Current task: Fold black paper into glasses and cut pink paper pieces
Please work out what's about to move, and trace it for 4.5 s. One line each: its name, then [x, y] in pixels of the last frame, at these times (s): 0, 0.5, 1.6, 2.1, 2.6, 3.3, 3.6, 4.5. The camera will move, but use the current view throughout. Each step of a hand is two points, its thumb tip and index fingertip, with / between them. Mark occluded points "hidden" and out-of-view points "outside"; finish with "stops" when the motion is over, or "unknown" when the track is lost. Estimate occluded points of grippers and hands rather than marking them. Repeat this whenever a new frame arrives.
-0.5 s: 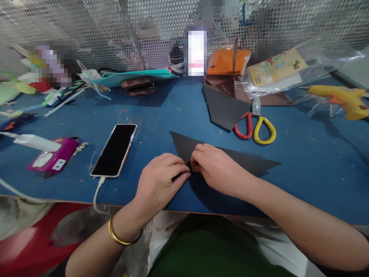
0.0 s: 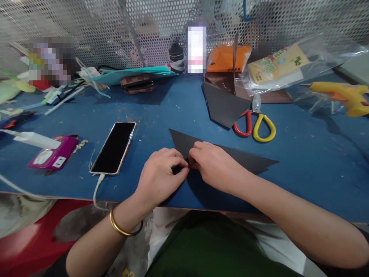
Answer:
wing-shaped folded black paper: [221, 152] [221, 150] [212, 147] [211, 151] [211, 156] [210, 155] [211, 156] [213, 157]
left hand: [185, 166]/[188, 171] [182, 168]/[182, 163] [197, 193]/[193, 170] [199, 192]/[193, 171] [191, 191]/[191, 171] [191, 189]/[195, 172] [190, 188]/[195, 171] [204, 191]/[204, 170]
right hand: [198, 161]/[194, 167] [196, 163]/[193, 165] [195, 162]/[193, 163] [220, 168]/[209, 162] [194, 200]/[187, 174] [195, 198]/[193, 173] [210, 210]/[201, 187] [234, 203]/[217, 185]

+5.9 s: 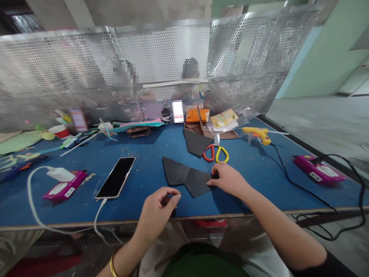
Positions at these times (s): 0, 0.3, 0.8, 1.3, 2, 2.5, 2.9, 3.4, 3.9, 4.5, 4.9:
wing-shaped folded black paper: [191, 177] [189, 177] [197, 162] [188, 163] [190, 174] [191, 172] [191, 178] stops
left hand: [178, 193]/[179, 194] [170, 174]/[165, 169] [190, 179]/[188, 175] [170, 174]/[171, 167] [174, 181]/[179, 173] [187, 183]/[189, 180] [185, 194]/[189, 190] [184, 188]/[186, 187] [181, 191]/[187, 186] [186, 188]/[189, 189] [183, 184]/[184, 192]
right hand: [209, 181]/[214, 177] [211, 175]/[215, 178] [203, 187]/[197, 187] [223, 166]/[220, 159] [210, 184]/[204, 178] [206, 179]/[200, 177] [202, 184]/[197, 186] [196, 186]/[192, 187] [206, 184]/[198, 184] [198, 182]/[195, 189] [198, 182]/[199, 188]

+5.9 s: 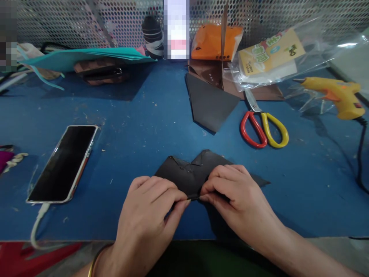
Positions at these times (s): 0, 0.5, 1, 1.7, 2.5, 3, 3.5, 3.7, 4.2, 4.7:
left hand: [185, 193]/[188, 201] [183, 192]/[181, 204] [182, 188]/[176, 203] [183, 186]/[176, 200] [182, 189]/[179, 202] [188, 201]/[192, 199] [193, 220]/[198, 197] [200, 217]/[208, 191] [209, 222]/[207, 190] [214, 222]/[217, 187]
right hand: [204, 189]/[205, 199] [205, 185]/[206, 198] [206, 182]/[210, 194] [206, 184]/[210, 193] [202, 187]/[203, 199] [205, 185]/[206, 194] [215, 185]/[215, 191] [215, 184]/[217, 192] [224, 179]/[227, 185] [224, 178]/[233, 184]

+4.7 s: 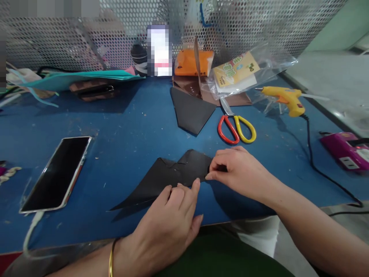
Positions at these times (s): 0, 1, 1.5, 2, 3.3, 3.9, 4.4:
wing-shaped folded black paper: [178, 173] [177, 173] [179, 173] [179, 171] [184, 171] stops
left hand: [198, 212]/[200, 181] [197, 210]/[198, 181] [196, 210]/[199, 181] [202, 205]/[200, 182] [205, 210]/[209, 184] [203, 209]/[209, 183] [204, 211]/[217, 185]
right hand: [207, 173]/[214, 177] [214, 174]/[220, 177] [225, 169]/[231, 174] [223, 169]/[229, 174] [219, 177]/[225, 185] [227, 175]/[234, 182] [229, 178]/[237, 187]

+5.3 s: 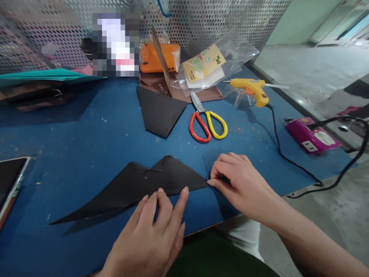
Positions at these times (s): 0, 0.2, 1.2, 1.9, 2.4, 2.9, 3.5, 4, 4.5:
wing-shaped folded black paper: [155, 181] [154, 181] [150, 184] [149, 188] [148, 188] [146, 189] [147, 188] [147, 190] [144, 192]
left hand: [178, 222]/[188, 192] [177, 221]/[187, 191] [178, 225]/[176, 192] [144, 239]/[151, 209] [121, 206]/[120, 214] [116, 200]/[110, 214] [114, 203]/[106, 217] [112, 206]/[94, 221] [92, 209]/[79, 224]
right hand: [211, 177]/[216, 185] [212, 176]/[215, 183] [191, 223]/[183, 193] [176, 231]/[169, 198] [149, 245]/[141, 207] [135, 250]/[125, 212] [134, 248]/[124, 213] [136, 246]/[126, 213] [135, 248]/[124, 216]

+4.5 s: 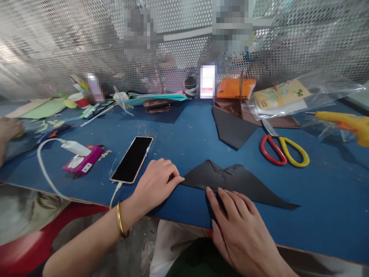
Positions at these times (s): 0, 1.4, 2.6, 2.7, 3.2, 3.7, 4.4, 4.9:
left hand: [183, 176]/[175, 182] [211, 219]/[208, 187] [180, 181]/[174, 188] [180, 183]/[173, 189] [180, 183]/[172, 185] [189, 203]/[201, 184] [181, 208]/[177, 187] [202, 221]/[207, 194]

